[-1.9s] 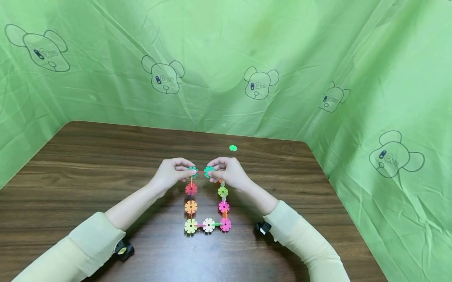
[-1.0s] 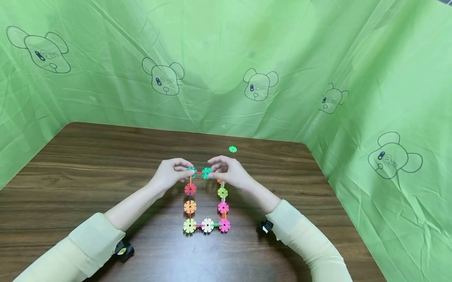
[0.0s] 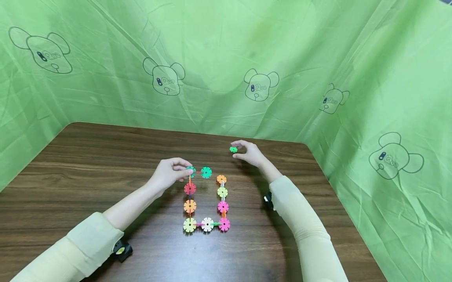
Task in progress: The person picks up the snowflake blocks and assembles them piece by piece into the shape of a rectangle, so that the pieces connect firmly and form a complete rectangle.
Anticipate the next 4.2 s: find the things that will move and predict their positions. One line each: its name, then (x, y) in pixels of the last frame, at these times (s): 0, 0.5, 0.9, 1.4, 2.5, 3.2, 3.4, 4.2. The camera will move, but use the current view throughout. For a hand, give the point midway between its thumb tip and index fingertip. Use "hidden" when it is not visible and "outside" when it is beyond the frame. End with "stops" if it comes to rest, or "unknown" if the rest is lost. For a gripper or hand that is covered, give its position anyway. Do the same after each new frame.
light green snowflake block: (234, 150) (234, 150) (234, 155) (235, 154) (229, 156) (217, 170) (216, 170) (212, 171)
right hand: (231, 150) (231, 150) (231, 153) (233, 155) (227, 155) (215, 171) (213, 172) (211, 173)

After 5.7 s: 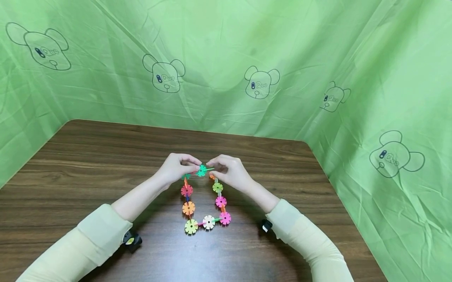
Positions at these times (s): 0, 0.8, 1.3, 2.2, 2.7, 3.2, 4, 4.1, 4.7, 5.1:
multicolored snowflake block frame: (205, 198) (204, 198) (203, 195) (201, 181) (201, 182) (203, 184) stops
left hand: (198, 167) (197, 167) (197, 162) (199, 156) (200, 157) (201, 161) (204, 163) (204, 162) (202, 159) (203, 159)
right hand: (207, 170) (212, 171) (217, 164) (221, 155) (220, 158) (222, 158) stops

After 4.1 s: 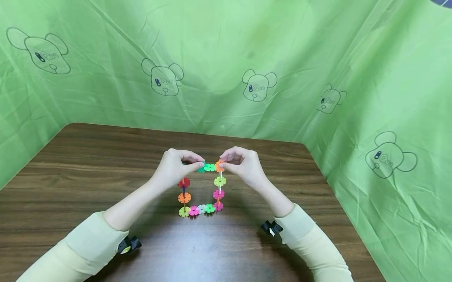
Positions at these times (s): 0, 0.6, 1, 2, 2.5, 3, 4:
multicolored snowflake block frame: (202, 189) (201, 187) (202, 187) (197, 169) (195, 160) (200, 161) (202, 170)
light green snowflake block: (210, 168) (208, 165) (209, 164) (198, 146) (187, 135) (184, 143) (181, 161)
left hand: (202, 165) (200, 162) (201, 161) (188, 145) (178, 134) (175, 143) (176, 167)
right hand: (219, 162) (220, 163) (221, 163) (222, 167) (222, 170) (230, 158) (225, 156)

